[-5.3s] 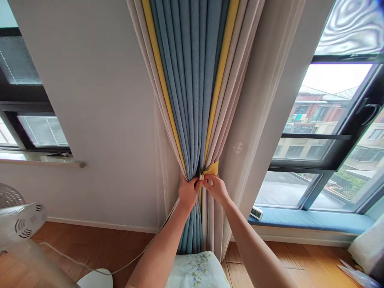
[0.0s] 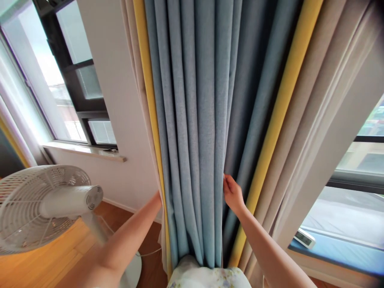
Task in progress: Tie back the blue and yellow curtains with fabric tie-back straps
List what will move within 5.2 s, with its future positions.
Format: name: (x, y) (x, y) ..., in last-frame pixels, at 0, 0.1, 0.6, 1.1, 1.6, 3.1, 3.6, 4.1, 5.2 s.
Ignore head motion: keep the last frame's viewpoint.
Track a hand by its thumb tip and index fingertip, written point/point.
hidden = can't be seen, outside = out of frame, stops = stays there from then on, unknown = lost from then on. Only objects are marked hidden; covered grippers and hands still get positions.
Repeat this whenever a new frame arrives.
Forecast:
yellow fabric tie-back strap: hidden hidden (230, 179) (228, 180) (219, 198) (210, 198) (195, 194) (195, 184) (191, 174)
blue, yellow and beige curtain: (186, 132) (189, 130) (186, 132) (186, 132) (185, 135) (193, 129) (194, 127) (191, 127) (188, 124)
right hand: (222, 178)/(217, 175) (226, 182)/(221, 179) (234, 177)/(231, 176) (231, 180)/(229, 181) (219, 199)/(215, 185) (213, 191)/(211, 191) (199, 197)/(196, 198) (195, 179)/(197, 176) (190, 167)/(192, 163)

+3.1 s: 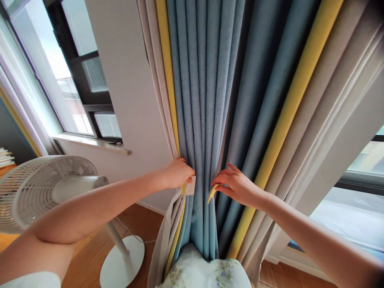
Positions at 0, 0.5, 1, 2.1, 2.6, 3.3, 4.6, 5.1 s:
yellow fabric tie-back strap: (211, 194) (197, 189) (197, 179) (193, 169) (192, 168) (188, 168) stops
blue, yellow and beige curtain: (197, 124) (198, 122) (195, 122) (191, 119) (190, 118) (190, 119) (190, 122) (188, 120)
left hand: (192, 181)/(187, 180) (201, 171)/(196, 174) (197, 169)/(196, 172) (190, 168)/(189, 168) (189, 170)/(189, 167) (190, 173)/(193, 175) (183, 194)/(186, 192) unknown
right hand: (215, 186)/(213, 187) (200, 192)/(198, 193) (197, 174)/(199, 172) (192, 163)/(195, 159) (192, 163)/(192, 159) (190, 166)/(193, 167) (205, 193)/(204, 193) (195, 197)/(199, 199)

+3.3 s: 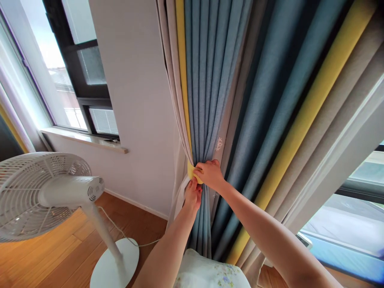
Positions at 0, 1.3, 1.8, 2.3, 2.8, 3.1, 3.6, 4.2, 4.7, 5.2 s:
left hand: (194, 177)/(197, 179) (183, 198)/(187, 195) unknown
right hand: (195, 169)/(197, 170) (207, 198)/(205, 197) (196, 201)/(200, 203) unknown

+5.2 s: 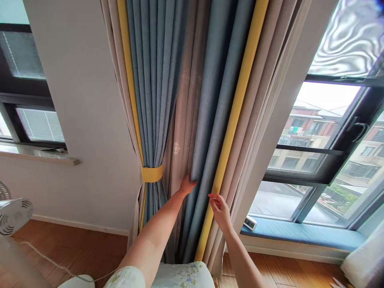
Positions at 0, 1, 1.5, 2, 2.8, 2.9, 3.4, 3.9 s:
blue, yellow and beige curtain: (226, 132) (231, 137) (230, 141) (231, 140) (229, 138) (228, 137) (228, 138) (222, 138)
left hand: (196, 181)/(193, 176) (205, 197)/(208, 191) (208, 201)/(208, 191) (213, 201)/(212, 194) (215, 200)/(209, 193) (209, 199)/(208, 193) (211, 196)/(209, 191) (205, 198)/(208, 192)
right hand: (210, 198)/(208, 197) (213, 195)/(216, 192) (210, 210)/(207, 208) (212, 209)/(210, 209) (209, 215)/(207, 213) (211, 215)/(208, 214) (221, 208)/(218, 208) (225, 209)/(232, 204)

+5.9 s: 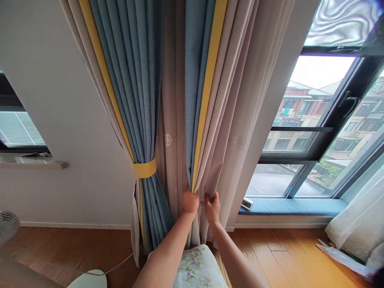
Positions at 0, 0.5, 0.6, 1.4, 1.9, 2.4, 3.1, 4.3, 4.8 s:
yellow fabric tie-back strap: (145, 169) (145, 169) (145, 169) (145, 169) (149, 168) (167, 176) (154, 180) (184, 176) (185, 176)
blue, yellow and beige curtain: (136, 120) (136, 120) (136, 120) (136, 120) (136, 120) (162, 116) (149, 127) stops
blue, yellow and beige curtain: (205, 124) (213, 123) (214, 123) (218, 126) (219, 125) (218, 126) (220, 131) stops
left hand: (195, 189)/(194, 185) (200, 192)/(198, 182) (200, 192)/(200, 182) (155, 181)/(154, 177) (141, 170)/(140, 173) (174, 180)/(173, 179) (164, 195)/(166, 192) (197, 176)/(198, 175) unknown
right hand: (207, 193)/(208, 191) (203, 196)/(197, 192) (199, 197)/(197, 192) (202, 193)/(202, 197) (201, 194)/(202, 198) (202, 194)/(202, 199) (204, 196)/(205, 201) (220, 190)/(210, 192) unknown

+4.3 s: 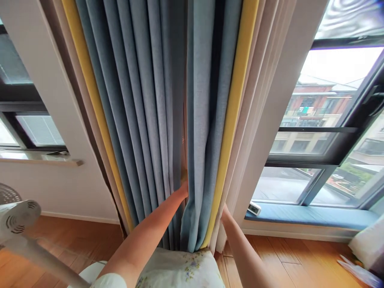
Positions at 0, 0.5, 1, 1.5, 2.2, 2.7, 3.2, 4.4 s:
yellow fabric tie-back strap: (184, 176) (185, 176) (186, 177) (186, 178) (264, 201) (251, 219) (232, 195) (213, 180)
blue, yellow and beige curtain: (219, 132) (220, 133) (220, 133) (220, 133) (235, 134) (234, 134) (231, 131) (220, 124)

